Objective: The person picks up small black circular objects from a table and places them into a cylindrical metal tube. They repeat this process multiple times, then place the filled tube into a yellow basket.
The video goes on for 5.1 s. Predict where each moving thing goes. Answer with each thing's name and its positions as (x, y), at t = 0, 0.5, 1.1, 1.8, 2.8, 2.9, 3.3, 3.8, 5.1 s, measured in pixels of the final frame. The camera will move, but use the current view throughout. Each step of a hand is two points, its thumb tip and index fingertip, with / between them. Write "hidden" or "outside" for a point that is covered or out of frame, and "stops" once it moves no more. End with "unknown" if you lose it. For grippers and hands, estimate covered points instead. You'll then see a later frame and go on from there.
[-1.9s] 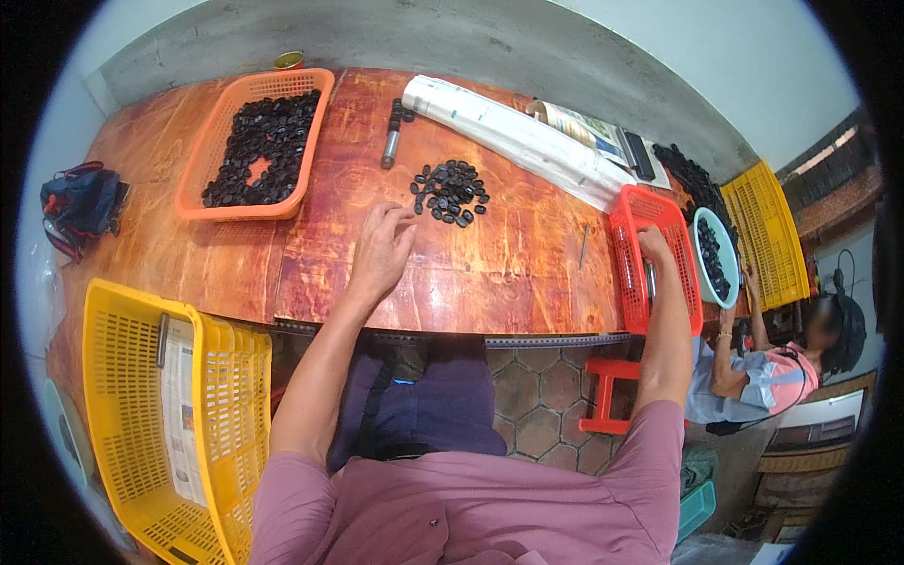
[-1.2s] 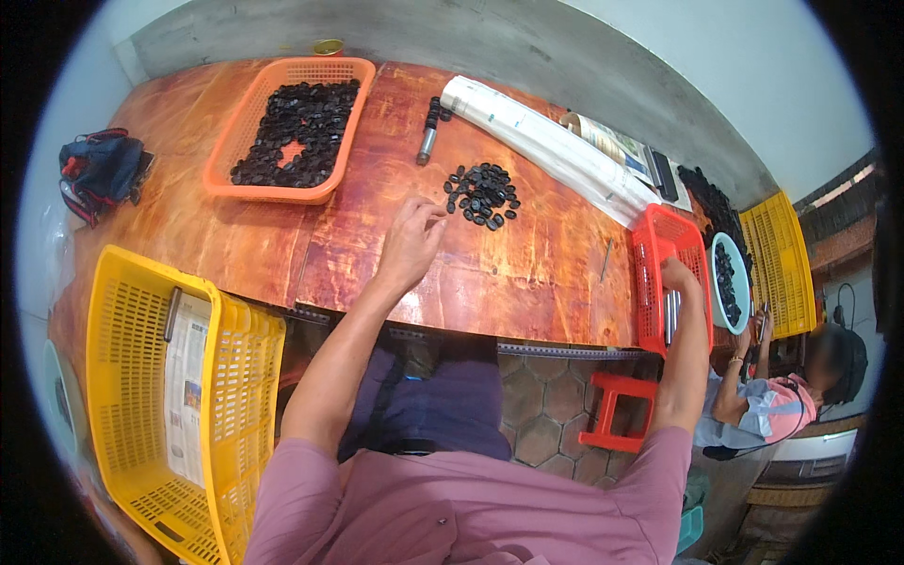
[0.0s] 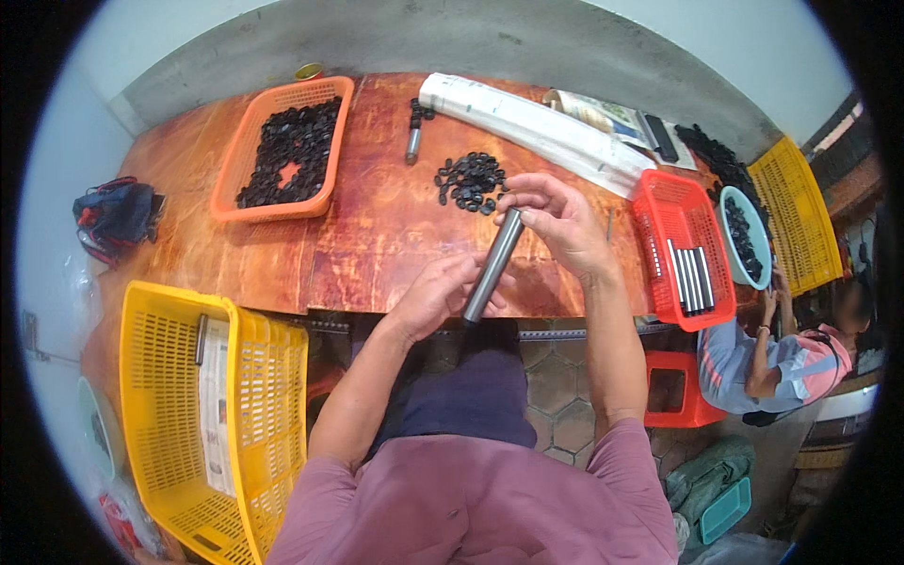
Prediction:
metal tube: (493, 264) (447, 244) (435, 246) (440, 249) (444, 252) (445, 254) (442, 258) (448, 339) (453, 333)
small black oval cap: hidden hidden (492, 208) (494, 226) (454, 231) (450, 233) (446, 240) hidden hidden
left hand: (476, 260)/(502, 257) (447, 242)/(456, 234) (431, 241)/(441, 227) (440, 245)/(443, 223) (446, 244)/(453, 221) (447, 245)/(455, 220) (439, 241)/(450, 229) (448, 304)/(471, 319) (456, 314)/(474, 318)
right hand: (521, 214)/(509, 186) (499, 209)/(498, 206) (501, 230)/(500, 217) (495, 233)/(493, 219) (462, 241)/(461, 222) (458, 241)/(457, 223) (453, 249)/(452, 235) (460, 293)/(457, 287) (471, 292)/(463, 281)

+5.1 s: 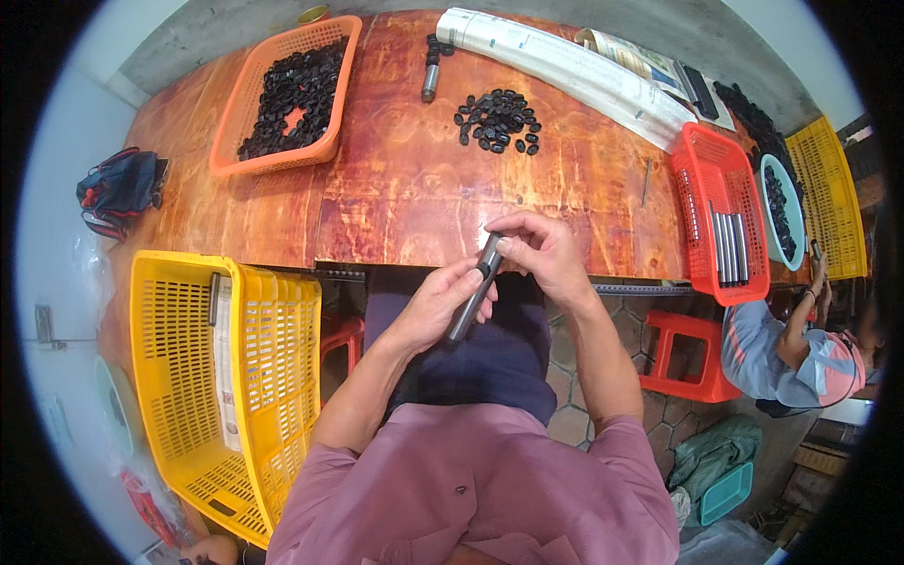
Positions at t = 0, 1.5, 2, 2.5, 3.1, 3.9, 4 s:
metal tube: (475, 288) (473, 217) (470, 221) (468, 227) (467, 177) (230, 299) (231, 296)
left hand: (479, 268)/(499, 272) (468, 229)/(469, 205) (467, 231)/(466, 208) (468, 240)/(464, 213) (464, 192)/(457, 173) (235, 307)/(226, 303) (235, 304)/(226, 301)
right hand: (497, 243)/(488, 231) (500, 222)/(501, 207) (465, 176)/(475, 176) (472, 179)/(480, 177) (515, 143)/(504, 155) (518, 151)/(520, 162) (518, 151)/(521, 162)

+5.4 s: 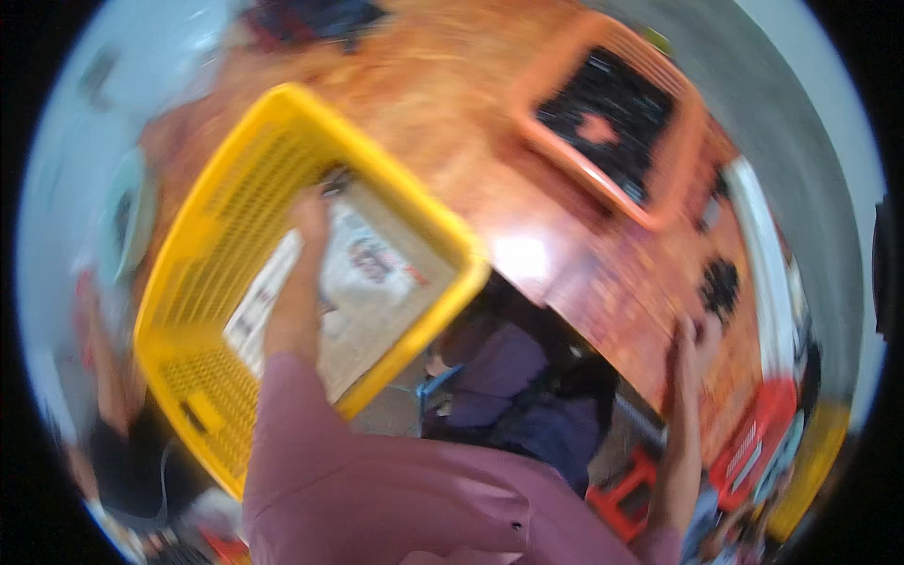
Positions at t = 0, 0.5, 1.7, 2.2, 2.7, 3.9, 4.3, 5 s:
metal tube: (333, 188) hidden (342, 221) (331, 195) (335, 203) (333, 196) stops
metal tube: (329, 178) hidden (348, 220) (324, 191) (325, 196) (323, 191) stops
left hand: (325, 201)/(320, 191) (309, 199)/(296, 186) (331, 215)/(342, 202) (333, 215)/(315, 204) (324, 224)/(304, 212) (324, 214)/(303, 208) (324, 212)/(311, 204) (321, 212)/(311, 212)
right hand: (686, 315)/(690, 326) (673, 305)/(679, 309) (687, 311)/(691, 319) stops

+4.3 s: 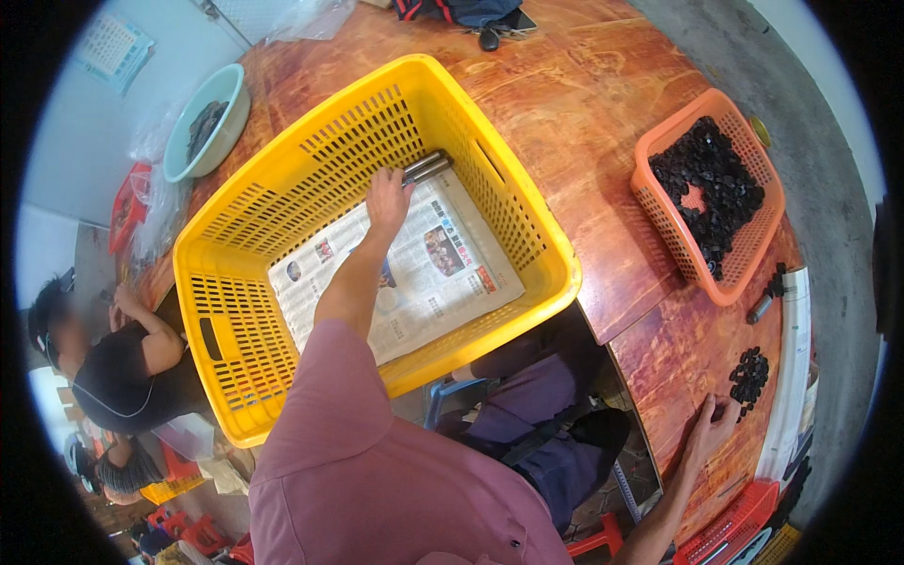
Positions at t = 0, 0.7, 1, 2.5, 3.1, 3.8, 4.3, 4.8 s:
metal tube: (424, 172) (422, 174) (416, 170) (434, 194) stops
metal tube: hidden hidden hidden hidden (768, 510) (696, 404) (695, 389) (695, 393)
metal tube: (420, 164) (418, 165) (412, 162) (431, 187) stops
left hand: (411, 187)/(400, 175) (407, 186)/(397, 183) (400, 184)/(388, 174) (710, 387)/(715, 385) (690, 394)/(696, 391) (705, 411)/(710, 404) (703, 391)/(708, 379) (704, 399)/(711, 373)
right hand: (714, 397)/(715, 403) (711, 396)/(714, 402) (705, 395)/(708, 402) (746, 481)/(740, 484) (785, 514)/(793, 509) (734, 396)/(735, 375) (729, 412)/(735, 405) (716, 401)/(722, 401)

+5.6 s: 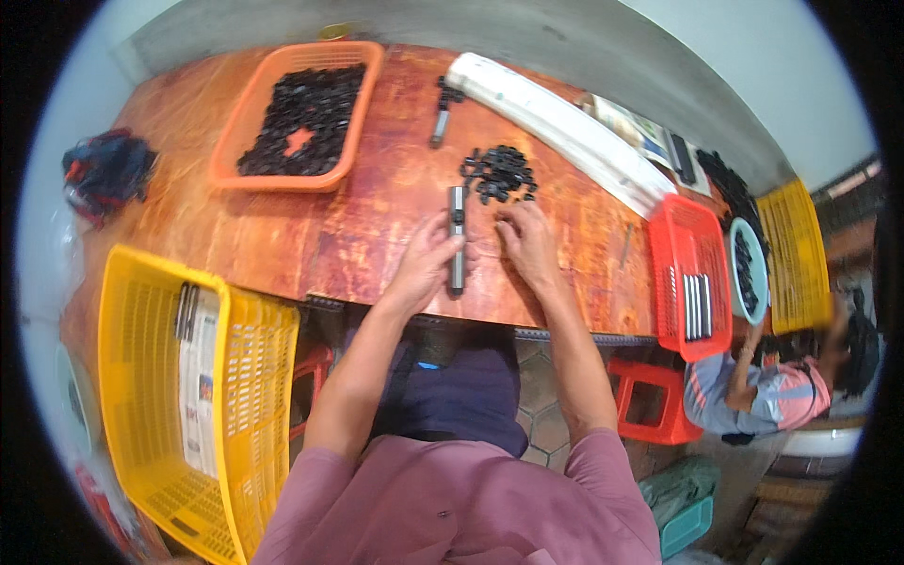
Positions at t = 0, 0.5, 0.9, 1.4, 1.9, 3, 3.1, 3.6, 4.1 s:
thin metal pick tool: (624, 244) (614, 239) (569, 231) (534, 243) (517, 227) (498, 234) (500, 234) (503, 233) hidden
left hand: (460, 235)/(460, 214) (460, 237)/(462, 218) (460, 237)/(464, 220) (462, 237)/(466, 220) (467, 241)/(473, 219) (454, 225)/(467, 223) (454, 226)/(468, 224) (452, 227)/(465, 223) (441, 221)/(452, 217)
right hand: (508, 221)/(508, 212) (617, 243)/(627, 243) (568, 234)/(560, 225) (535, 233)/(529, 217) (515, 221)/(504, 217) (491, 229)/(487, 227) (492, 228)/(487, 227) (505, 225)/(494, 225) (571, 216)/(569, 205)

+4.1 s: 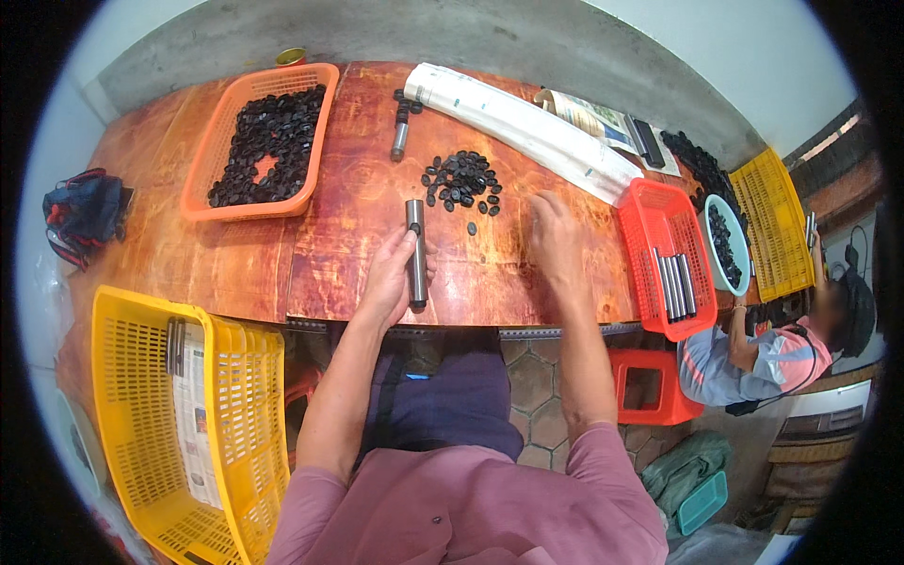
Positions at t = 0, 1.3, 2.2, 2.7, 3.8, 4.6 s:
metal tube: (417, 253) (428, 256) (436, 316) (441, 323) (447, 278) (446, 266)
small black oval cap: (472, 227) (434, 234) hidden hidden hidden hidden
left hand: (411, 232)/(422, 227) (431, 242)/(440, 224) (435, 270)/(459, 287) (443, 284)/(463, 298) (450, 290)/(451, 259) (440, 280)/(443, 253)
right hand: (540, 214)/(536, 203) (446, 245)/(446, 227) (446, 261)/(441, 254) (456, 273)/(447, 265) (482, 258)/(470, 239) (471, 270)/(469, 255)

